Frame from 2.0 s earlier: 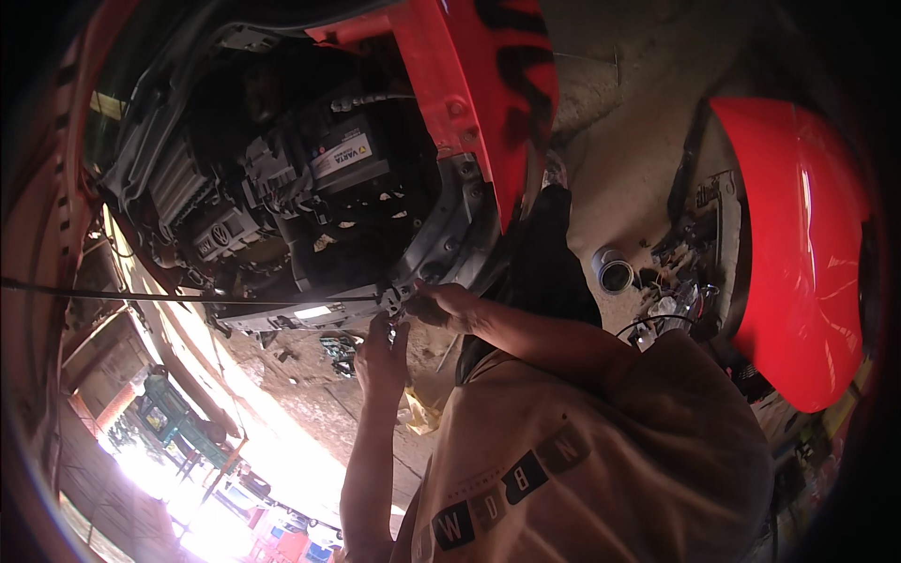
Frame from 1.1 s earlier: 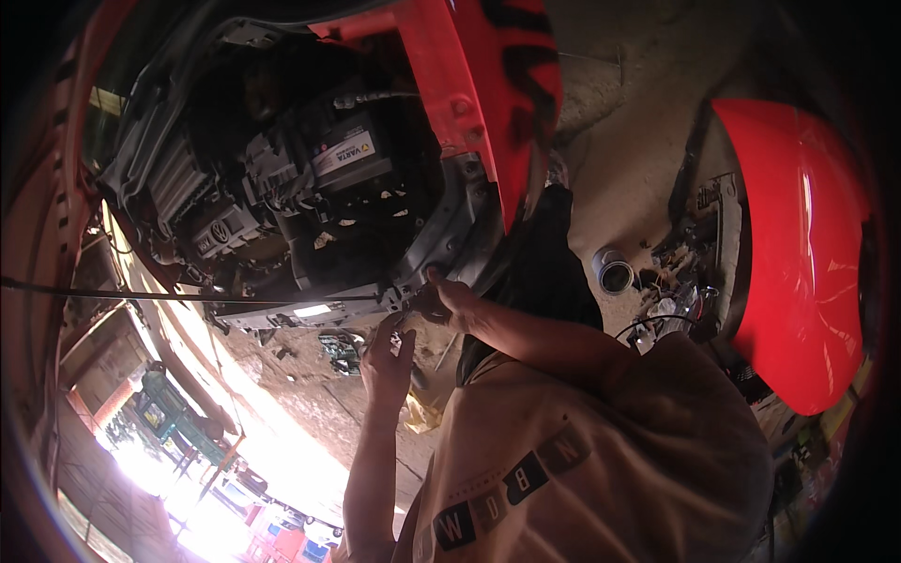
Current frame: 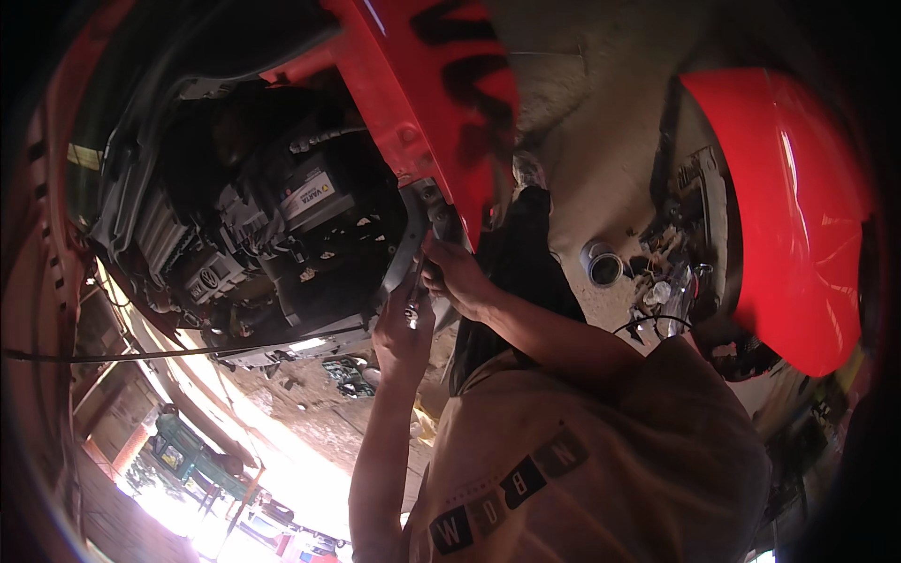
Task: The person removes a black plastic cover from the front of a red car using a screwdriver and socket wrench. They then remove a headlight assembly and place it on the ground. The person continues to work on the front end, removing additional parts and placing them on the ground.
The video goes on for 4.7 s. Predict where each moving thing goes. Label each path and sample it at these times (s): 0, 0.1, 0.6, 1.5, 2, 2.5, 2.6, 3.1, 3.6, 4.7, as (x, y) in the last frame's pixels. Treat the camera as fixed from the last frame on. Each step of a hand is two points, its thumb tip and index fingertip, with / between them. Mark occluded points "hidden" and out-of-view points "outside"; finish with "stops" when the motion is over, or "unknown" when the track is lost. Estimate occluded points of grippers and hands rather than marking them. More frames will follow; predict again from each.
ratchet socket wrench with black handle: (414, 301) (417, 298) (343, 283) (423, 263) (414, 267) (343, 228) (413, 243) (412, 240) (409, 246) (335, 253)
left hand: (422, 298)/(410, 278) (426, 292)/(414, 271) (412, 280)/(424, 240) (437, 255)/(432, 225) (429, 261)/(423, 224) (433, 259)/(425, 223) (426, 249)/(417, 212) (433, 251)/(418, 217) (438, 249)/(428, 212) (423, 256)/(433, 222)
right hand: (429, 233)/(422, 265) (432, 229)/(425, 257) (430, 231)/(430, 243) (427, 224)/(423, 239) stops

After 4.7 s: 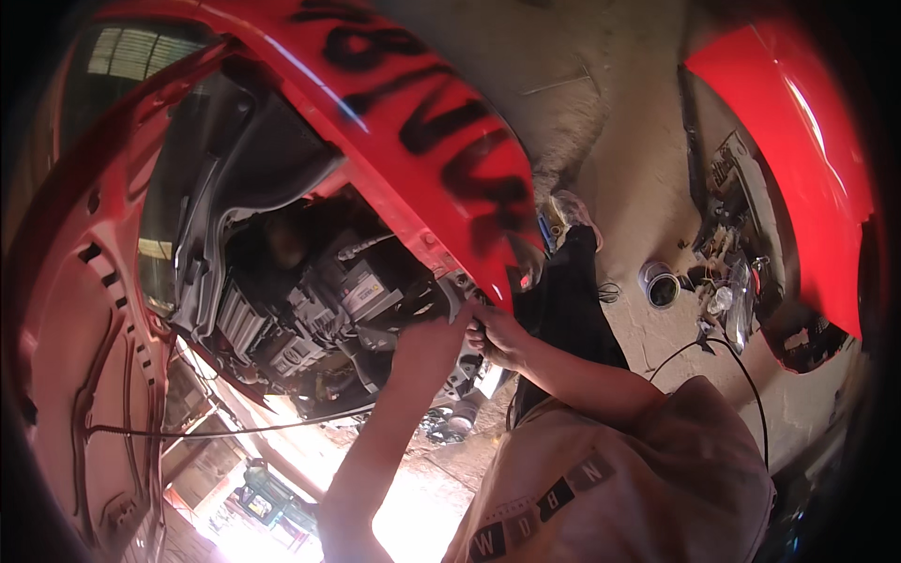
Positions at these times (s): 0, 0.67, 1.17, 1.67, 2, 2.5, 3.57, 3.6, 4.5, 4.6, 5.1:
ratchet socket wrench with black handle: (391, 339) (469, 321) (466, 316) (468, 316) (480, 315) (510, 298) (524, 216) (522, 217) (484, 191) (493, 189) (439, 166)
left hand: (465, 333)/(468, 303) (473, 316)/(470, 298) (466, 314)/(466, 303) (464, 306)/(472, 305) (477, 305)/(466, 290) (495, 269)/(489, 256) (522, 267)/(503, 253) (525, 266)/(503, 252) (519, 265)/(505, 249) stops
right hand: (470, 295)/(463, 312) (472, 282)/(461, 302) (465, 286)/(461, 302) (466, 285)/(460, 301) (481, 273)/(474, 294) (494, 256)/(499, 280) (469, 207)/(486, 210) (466, 211)/(484, 212) (479, 205)/(504, 195) (493, 204)/(501, 190) (499, 200)/(501, 191)

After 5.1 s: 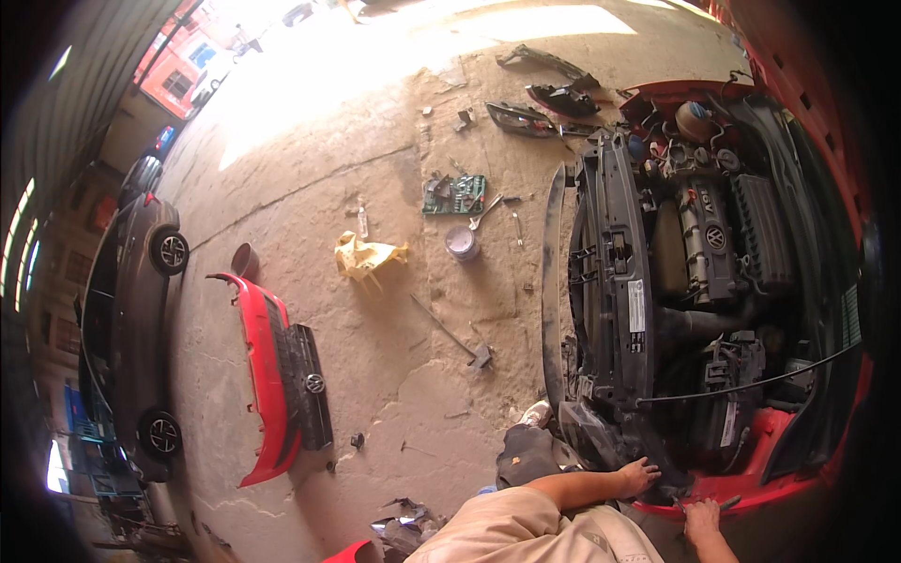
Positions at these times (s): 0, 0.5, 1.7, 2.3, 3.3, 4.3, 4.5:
ratchet socket wrench with black handle: (718, 507) (720, 500) (690, 508) (717, 504) (685, 498) (550, 546) (542, 538)
left hand: (640, 491)/(649, 484) (640, 490)/(647, 483) (637, 489)/(647, 481) (629, 489)/(642, 481) (655, 495)/(667, 489) (666, 490)/(660, 478) (671, 487)/(664, 474)
right hand: (682, 516)/(683, 518) (685, 513)/(689, 514) (682, 512)/(686, 512) (677, 512)/(682, 512) (680, 513)/(681, 508) (577, 551)/(579, 548) (572, 547)/(571, 545)

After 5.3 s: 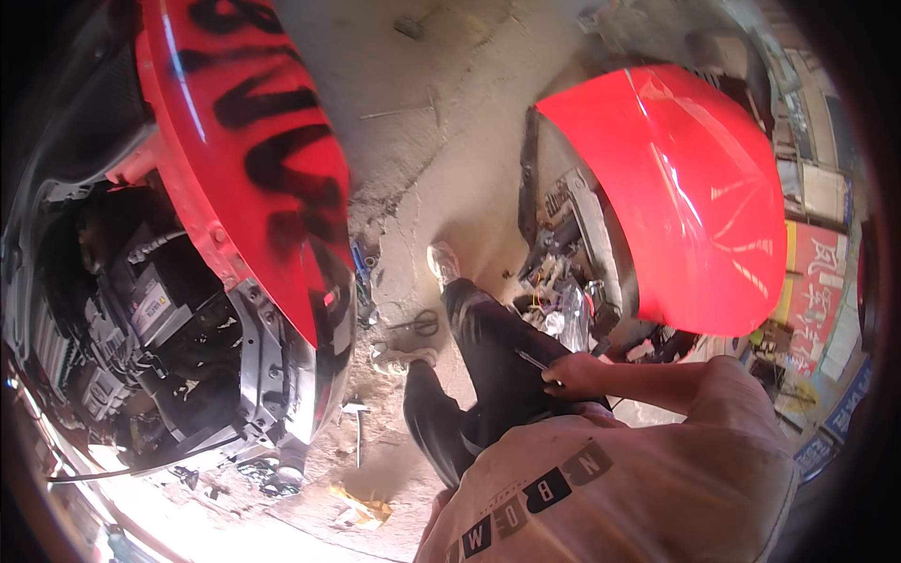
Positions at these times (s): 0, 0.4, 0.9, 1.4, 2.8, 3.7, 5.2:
ratchet socket wrench with black handle: (549, 372) (542, 459) (508, 371) (439, 221) (419, 229) stops
left hand: (457, 484)/(457, 485) (443, 509)/(443, 509) (439, 488)/(438, 489) (387, 370)/(384, 372) (364, 322)/(351, 299) (347, 345)/(336, 302) (351, 345)/(339, 303)
right hand: (548, 395)/(555, 385) (532, 471)/(539, 466) (502, 391)/(513, 387) (411, 226)/(416, 221) (394, 201)/(390, 193) (258, 293)/(254, 278) (261, 295)/(256, 287)

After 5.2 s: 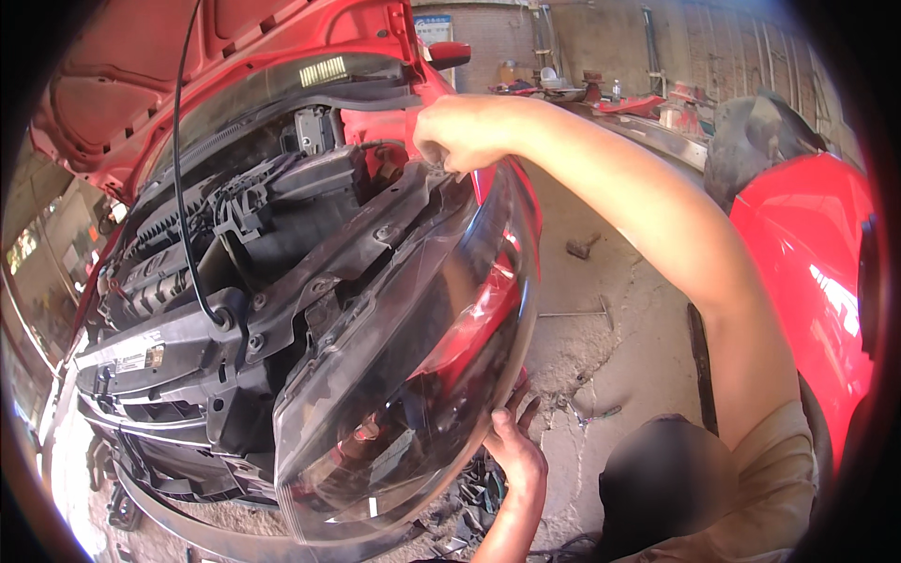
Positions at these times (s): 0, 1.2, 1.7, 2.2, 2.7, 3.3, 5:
car headlight assembly: (411, 369) (411, 369) (411, 369) (411, 369) (411, 369) (397, 365) (389, 351)
left hand: (498, 411)/(495, 378) (456, 436)/(455, 407) (496, 518)/(463, 519) (254, 551)/(231, 523) (298, 486)/(293, 470) (265, 485)/(298, 478) (286, 455)/(289, 468)
right hand: (442, 171)/(445, 157) (582, 295)/(578, 293) (565, 386)/(562, 383) (560, 316)/(550, 313) (559, 260)/(525, 280) (527, 264)/(496, 277) (529, 251)/(496, 273)

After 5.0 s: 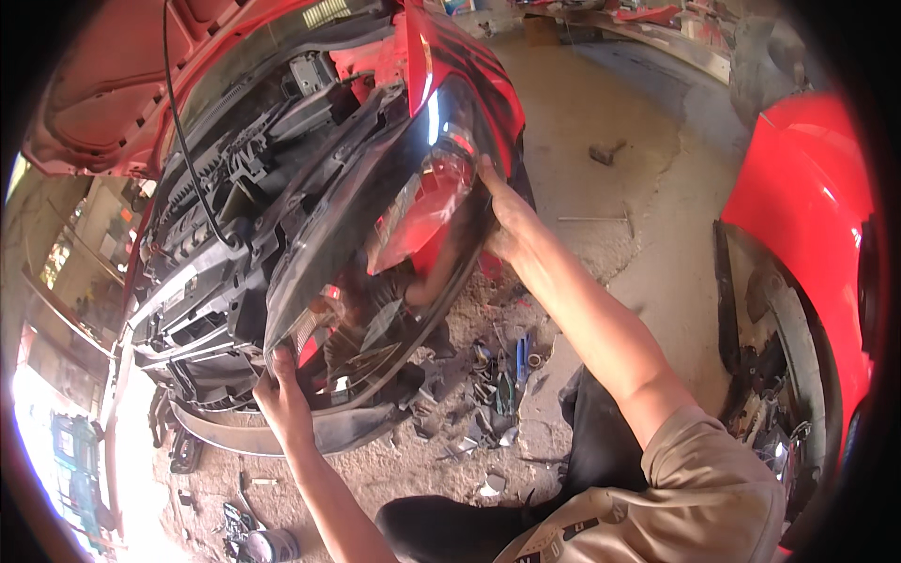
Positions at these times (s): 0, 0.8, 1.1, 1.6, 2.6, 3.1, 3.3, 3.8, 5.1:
car headlight assembly: (383, 256) (381, 274) (392, 273) (511, 338) (484, 360) (378, 336) (378, 336) (378, 336) hidden
left hand: (279, 346)/(292, 364) (262, 363)/(291, 397) (267, 355)/(296, 389) (270, 413)/(303, 399) (284, 451)/(293, 439) (240, 471)/(255, 443) (265, 504)/(277, 497) (441, 557)/(436, 561) (404, 527)/(386, 530)
right hand: (486, 152)/(459, 175) (483, 154)/(457, 174) (489, 159)/(465, 178) (534, 180)/(519, 198) (624, 349)/(634, 335) (597, 355)/(593, 334) (573, 377)/(562, 357) (551, 320)/(533, 305) (371, 464)/(307, 445)

